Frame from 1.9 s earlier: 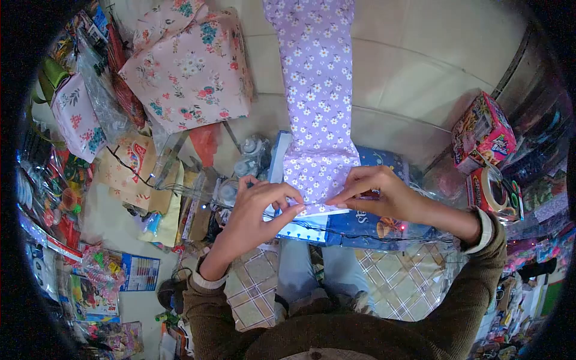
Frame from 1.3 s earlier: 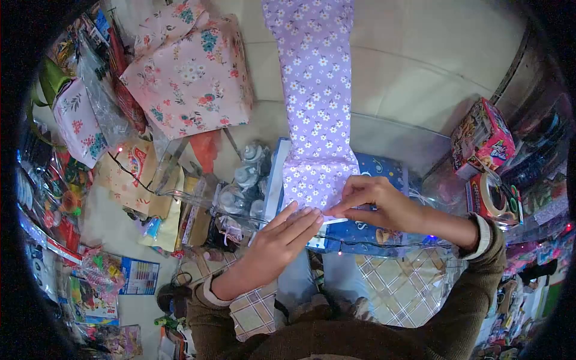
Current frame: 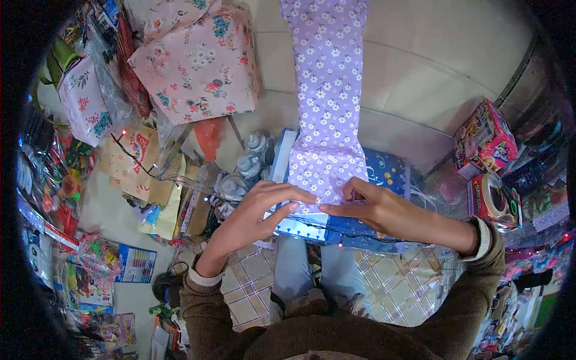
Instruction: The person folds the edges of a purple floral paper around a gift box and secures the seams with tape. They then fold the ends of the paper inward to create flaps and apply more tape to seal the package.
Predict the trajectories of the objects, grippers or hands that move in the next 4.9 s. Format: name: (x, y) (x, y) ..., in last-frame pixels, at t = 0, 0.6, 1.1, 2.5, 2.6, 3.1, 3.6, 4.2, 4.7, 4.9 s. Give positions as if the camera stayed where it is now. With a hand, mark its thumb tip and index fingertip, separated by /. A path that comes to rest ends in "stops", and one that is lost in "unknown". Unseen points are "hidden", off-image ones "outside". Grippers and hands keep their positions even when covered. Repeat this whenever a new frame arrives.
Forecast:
left hand: (297, 207)/(310, 200) (287, 221)/(315, 212) (286, 219)/(314, 211) (329, 225)/(350, 208) (328, 226)/(349, 208) (324, 228)/(349, 210) (328, 231)/(344, 214) (334, 258)/(345, 214) (334, 254)/(341, 213) (341, 258)/(342, 212)
right hand: (356, 217)/(322, 210) (365, 226)/(340, 203) (376, 232)/(360, 205) (372, 219)/(361, 199) (371, 222)/(359, 204) (380, 224)/(362, 205) (378, 224)/(358, 206) (385, 231)/(363, 205) (396, 234)/(378, 206) (395, 229)/(380, 195)

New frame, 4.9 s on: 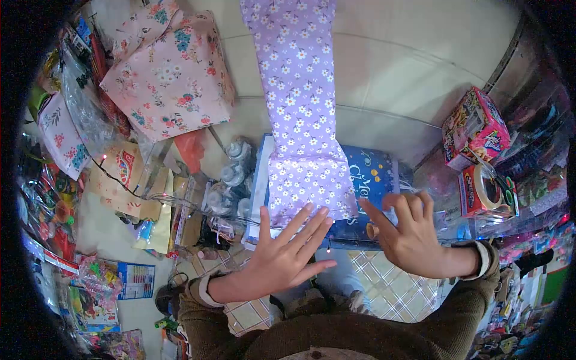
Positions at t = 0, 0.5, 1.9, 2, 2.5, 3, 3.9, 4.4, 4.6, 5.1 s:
gift box wrapped in purple floral paper: (301, 101) (301, 99) (300, 95) (300, 95) (298, 95) (298, 88) (312, 78) (301, 99) (303, 101) (301, 97)
left hand: (329, 265)/(324, 220) (329, 260)/(323, 219) (294, 259)/(288, 220) (299, 261)/(290, 218) (264, 238)/(249, 220) (306, 202)/(290, 206) (308, 263)/(293, 262) (338, 270)/(339, 266) (337, 247)/(346, 237) (300, 243)/(309, 220)
right hand: (382, 233)/(362, 200) (355, 261)/(336, 217) (339, 246)/(338, 215) (337, 236)/(332, 211) (325, 220)/(328, 207) (326, 222)/(325, 207) (277, 168)/(237, 172) (326, 150)/(322, 175) (337, 129)/(321, 146) (341, 241)/(339, 219)

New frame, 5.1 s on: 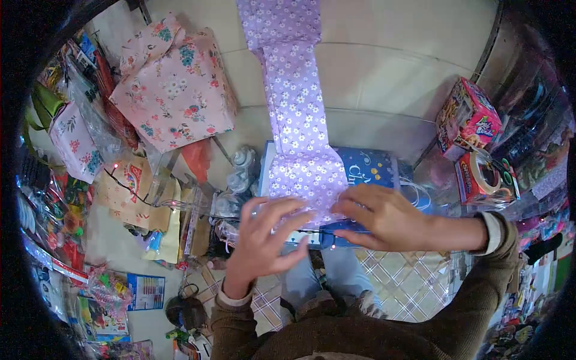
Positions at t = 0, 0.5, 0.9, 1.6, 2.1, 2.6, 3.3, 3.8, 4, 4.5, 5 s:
left hand: (304, 236)/(311, 213) (287, 234)/(297, 219) (290, 234)/(294, 220) (288, 224)/(291, 215) (289, 207)/(283, 203) (288, 206)/(277, 192) (290, 224)/(295, 209) (294, 246)/(297, 215) (304, 247)/(298, 216) (301, 245)/(298, 215) (292, 243)/(297, 215)
right hand: (343, 232)/(339, 210) (339, 231)/(328, 220) (340, 231)/(328, 218) (333, 227)/(329, 217) (327, 207)/(323, 202) (323, 204)/(308, 197) (334, 212)/(306, 209) (328, 209)/(304, 208) (332, 210)/(307, 204) (344, 239)/(320, 211) (360, 235)/(334, 209)

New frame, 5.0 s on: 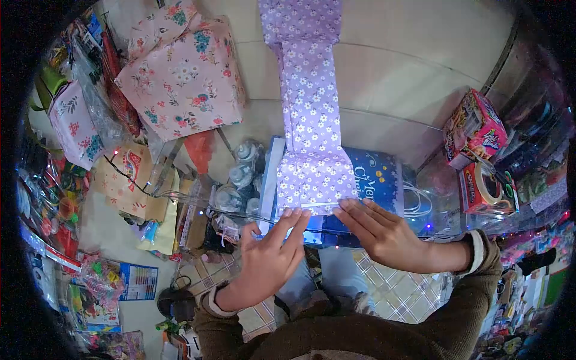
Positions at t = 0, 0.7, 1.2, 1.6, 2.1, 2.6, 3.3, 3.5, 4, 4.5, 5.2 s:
gift box wrapped in purple floral paper: (311, 99) (311, 99) (310, 100) (311, 99) (311, 102) (310, 101) (311, 97) (315, 96) (295, 87) (322, 83) (313, 108)
left hand: (297, 242)/(305, 214) (297, 244)/(302, 216) (292, 245)/(299, 219) (292, 243)/(300, 218) (295, 244)/(302, 218) (291, 245)/(296, 220) (297, 236)/(297, 216) (296, 243)/(290, 221) (329, 250)/(306, 229) (317, 220)/(252, 157) (285, 201)/(277, 176)
right hand: (365, 238)/(342, 210) (369, 237)/(349, 209) (371, 233)/(350, 210) (384, 231)/(361, 210) (372, 221)/(368, 202) (317, 227)/(327, 219) (302, 159)/(279, 146) (302, 145)/(287, 130) (320, 138)/(309, 139) (343, 124)/(362, 122) (355, 120)/(339, 115)

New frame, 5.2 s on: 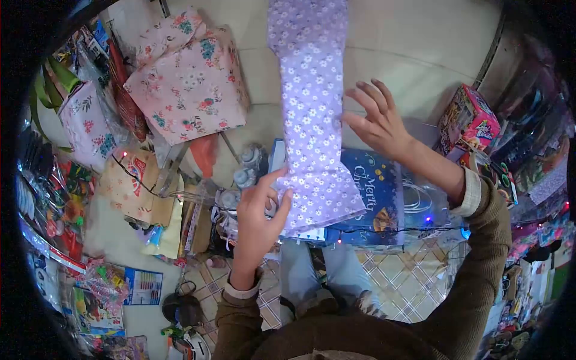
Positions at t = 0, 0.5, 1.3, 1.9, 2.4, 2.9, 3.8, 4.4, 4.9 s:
left hand: (289, 196)/(281, 172) (286, 206)/(276, 185) (294, 233)/(302, 222) (292, 213)/(296, 199) (289, 206)/(281, 186) (292, 227)/(306, 209) (293, 225)/(303, 212) (286, 226)/(293, 197) (281, 224)/(288, 193)
right hand: (352, 119)/(337, 113) (339, 205)/(332, 189) (337, 233)/(340, 220) (338, 216)/(333, 205) (335, 213)/(331, 207) (336, 212)/(330, 207) (347, 228)/(319, 212) (329, 235)/(318, 215) (323, 230)/(311, 211)

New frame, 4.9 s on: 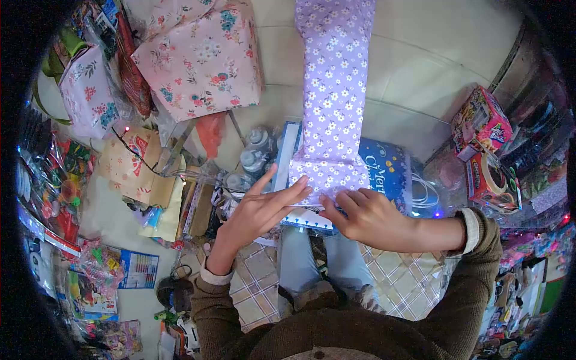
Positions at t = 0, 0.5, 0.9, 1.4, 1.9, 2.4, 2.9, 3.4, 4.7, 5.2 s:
gift box wrapped in purple floral paper: (335, 97) (335, 97) (335, 95) (334, 97) (334, 98) (334, 96) (333, 95) (333, 92) (339, 94) (334, 111)
left hand: (293, 209)/(304, 177) (285, 210)/(306, 179) (282, 210)/(309, 189) (301, 211)/(310, 201) (299, 210)/(310, 202) (299, 208)/(310, 203) (290, 210)/(306, 198) (294, 222)/(295, 195) (324, 225)/(294, 183) (322, 230)/(338, 207)
right hand: (336, 218)/(326, 197) (344, 216)/(329, 194) (349, 218)/(330, 195) (353, 223)/(326, 199) (349, 224)/(326, 201) (369, 228)/(352, 203) (374, 231)/(364, 206) (324, 175)/(287, 157) (353, 135)/(364, 157) (355, 134)/(344, 138)

